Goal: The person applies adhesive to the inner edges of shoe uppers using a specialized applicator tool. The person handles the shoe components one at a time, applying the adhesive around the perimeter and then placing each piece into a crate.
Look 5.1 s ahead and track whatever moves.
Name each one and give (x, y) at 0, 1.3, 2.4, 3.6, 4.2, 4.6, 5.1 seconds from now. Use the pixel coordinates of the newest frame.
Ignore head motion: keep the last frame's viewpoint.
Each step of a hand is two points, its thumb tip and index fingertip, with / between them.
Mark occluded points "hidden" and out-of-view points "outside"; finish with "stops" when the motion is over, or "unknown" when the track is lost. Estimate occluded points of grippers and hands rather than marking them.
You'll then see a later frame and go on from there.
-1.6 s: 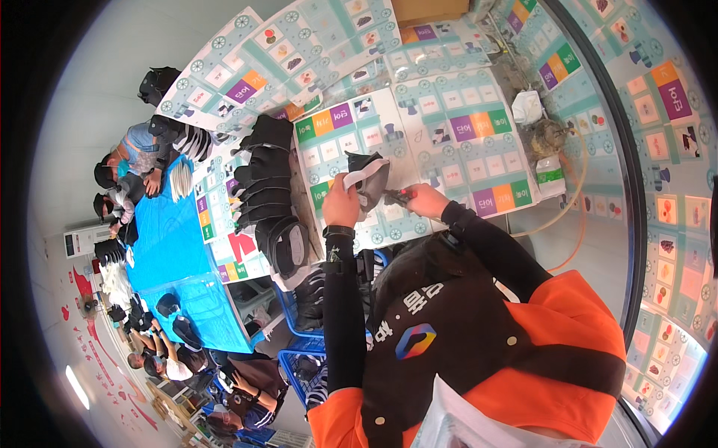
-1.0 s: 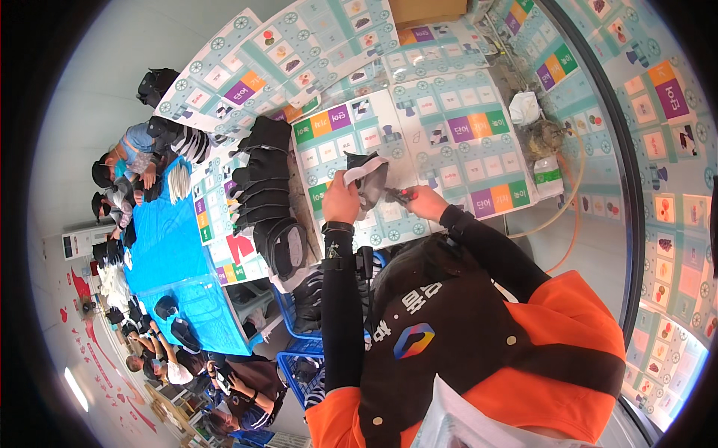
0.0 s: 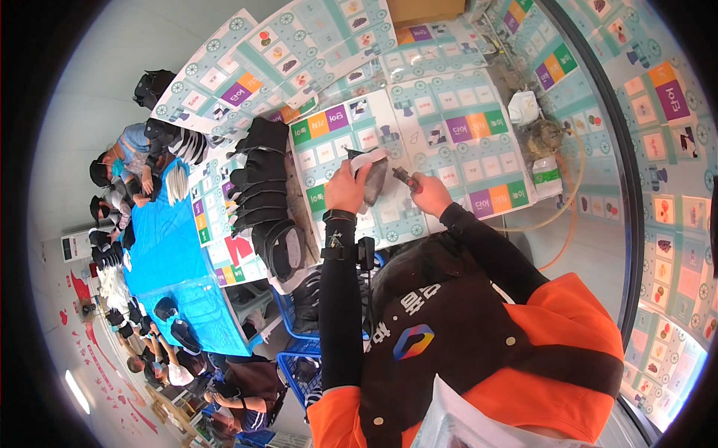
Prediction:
adhesive spray gun with hose: (407, 179) (399, 199) (459, 165) stops
black and gray shoe upper: (369, 174) (346, 188) (149, 223) stops
black and gray shoe upper: (284, 251) (284, 251) (280, 252) (304, 257) (326, 204) (351, 235) (360, 241)
black and gray shoe upper: (264, 234) (264, 234) (264, 234) (314, 272) (273, 256) stops
left hand: (369, 165)/(350, 170) (341, 189)/(329, 192) (278, 249)/(271, 247) (296, 282)/(292, 288) (269, 265)/(258, 256) (343, 244)/(330, 221) (342, 234)/(339, 231)
right hand: (414, 189)/(413, 186) (411, 204)/(407, 197) (403, 189)/(395, 183) (322, 236)/(325, 225) (361, 157)/(353, 157) (349, 193)/(349, 195) (366, 211)/(367, 207)

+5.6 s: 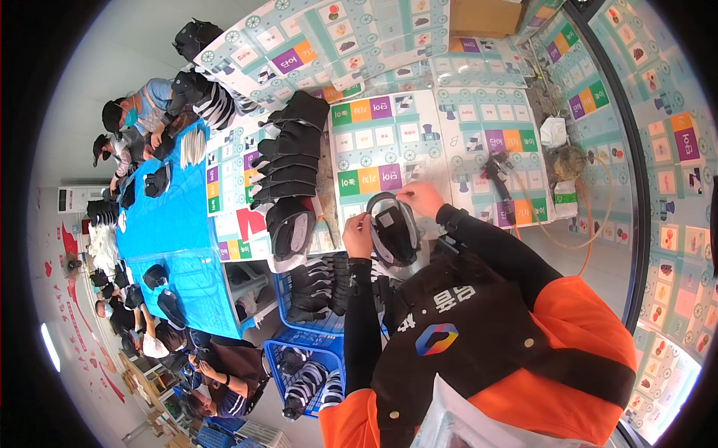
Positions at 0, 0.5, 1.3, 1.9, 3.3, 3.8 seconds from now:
adhesive spray gun with hose: (496, 175) (496, 175) (494, 168) (455, 177) (446, 185) (446, 191)
black and gray shoe upper: (393, 230) (373, 165) (407, 173) (411, 173) (405, 179) (407, 179)
left hand: (368, 217)/(364, 214) (354, 226)/(342, 215) (408, 164)/(407, 154) (414, 164)/(412, 157) (405, 178)/(402, 168) (404, 178)/(402, 168)
right hand: (398, 200)/(400, 195) (410, 167)/(410, 171) (491, 184)/(500, 172) (453, 190)/(451, 188) (451, 196)/(443, 192) (450, 199)/(443, 195)

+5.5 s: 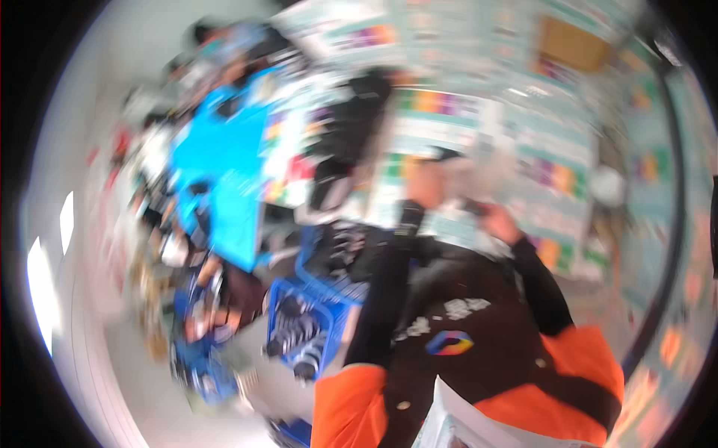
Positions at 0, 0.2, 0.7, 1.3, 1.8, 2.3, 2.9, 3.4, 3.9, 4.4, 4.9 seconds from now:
adhesive spray gun with hose: (475, 208) (539, 196) hidden hidden hidden hidden hidden hidden hidden hidden hidden
black and gray shoe upper: (449, 174) (430, 205) (200, 156) (172, 202) (172, 202) (172, 202) (172, 202) (172, 202) (172, 202) hidden hidden
black and gray shoe upper: (330, 186) (330, 186) (330, 186) (343, 181) (347, 208) (372, 201) (370, 218) stops
left hand: (449, 180)/(446, 173) (429, 202)/(426, 204) (281, 161)/(260, 162) (339, 185)/(337, 184) (334, 211)/(334, 215) (354, 222)/(349, 217) (354, 222)/(346, 211) (357, 224)/(347, 212) (356, 222)/(348, 211) (357, 223)/(348, 213) (358, 226)/(350, 216)
right hand: (484, 220)/(479, 208) (532, 206)/(537, 196) (543, 184)/(542, 174) (509, 194)/(507, 186) (432, 185)/(432, 181) (401, 163)/(396, 143) (400, 178)/(387, 162) (401, 183)/(387, 166) stops

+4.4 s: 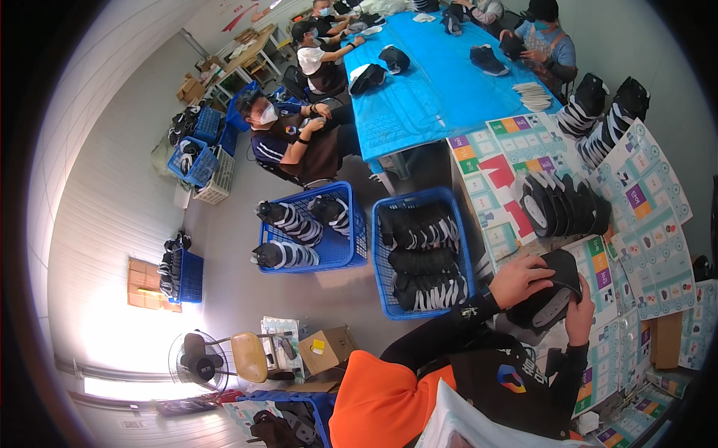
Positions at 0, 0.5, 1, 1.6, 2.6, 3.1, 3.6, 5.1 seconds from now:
black and gray shoe upper: (545, 291) (544, 293) (542, 296) (541, 294) (545, 296) (556, 286) (557, 286) (570, 285)
left hand: (547, 285)/(551, 272) (546, 288)/(549, 276) (517, 258)/(505, 209) (521, 265)/(514, 216) (448, 165)/(407, 139) (504, 285)/(505, 249) (524, 279)/(523, 271) (541, 264)/(535, 264)
right hand: (575, 292)/(580, 273) (574, 295)/(579, 276) (575, 300)/(581, 278) (574, 297)/(580, 276) (577, 298)/(584, 278) (590, 295)/(594, 285) (590, 293)/(591, 290) (585, 311)/(585, 306)

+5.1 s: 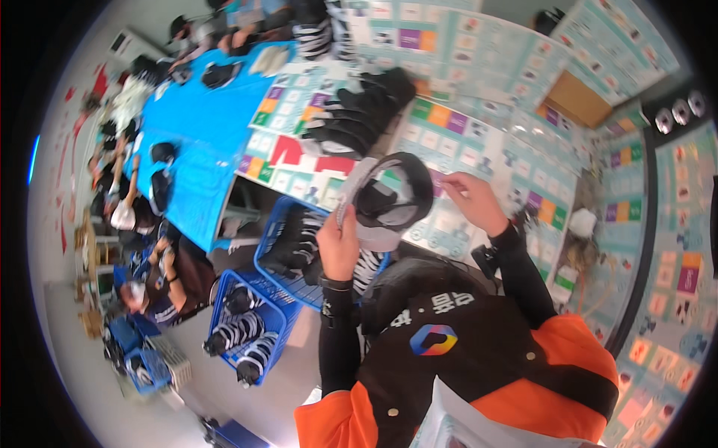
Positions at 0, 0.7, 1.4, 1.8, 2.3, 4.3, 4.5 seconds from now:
adhesive spray gun with hose: (523, 218) (533, 209) (533, 219) (526, 226) (526, 226) (496, 219) (490, 222)
black and gray shoe upper: (389, 198) (460, 189) (446, 182) (449, 223) (453, 225) (478, 193) (475, 194)
left hand: (351, 208)/(352, 209) (456, 196)/(453, 182) (424, 181)/(415, 178) (413, 230)/(404, 210) (436, 211)/(437, 202) (474, 186)/(467, 182) (472, 185)/(464, 181)
right hand: (447, 187)/(445, 181) (524, 210)/(526, 204) (505, 223)/(522, 213) (470, 223)/(475, 208) (473, 216)/(473, 212) (490, 232)/(487, 230) (489, 230)/(486, 228)

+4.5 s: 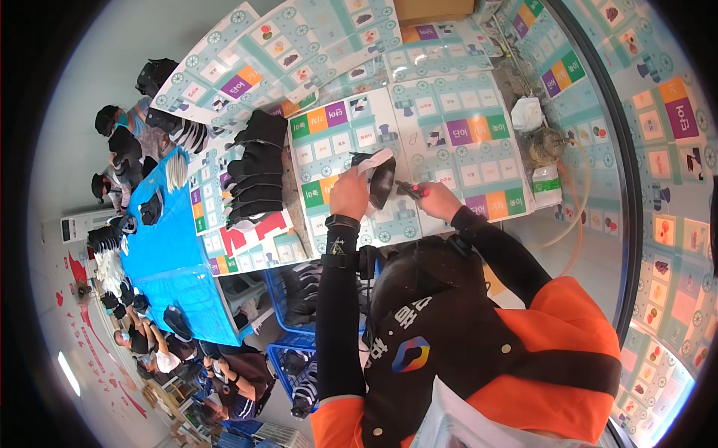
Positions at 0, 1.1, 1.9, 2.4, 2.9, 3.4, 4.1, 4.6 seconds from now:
adhesive spray gun with hose: (411, 190) (404, 204) (407, 193) (416, 185) (408, 205) (462, 156) (455, 164) (455, 165)
black and gray shoe upper: (376, 177) (372, 182) (374, 178) (376, 178) (364, 188) (189, 282) (145, 267) (145, 267)
black and gray shoe upper: (255, 212) (255, 212) (255, 212) (255, 212) (255, 212) (255, 212) (253, 203) (290, 227)
left hand: (365, 174)/(358, 173) (358, 192)/(350, 184) (362, 184)/(356, 177) (367, 179)/(360, 174) (349, 197)/(342, 193) (209, 312)/(208, 315) (244, 211)/(239, 204) (271, 242)/(267, 238)
right hand: (418, 195)/(417, 193) (415, 209)/(412, 206) (418, 201)/(415, 196) (426, 195)/(424, 191) (418, 212)/(415, 208) (466, 162)/(465, 144) (466, 194)/(465, 184) (347, 209)/(342, 194)

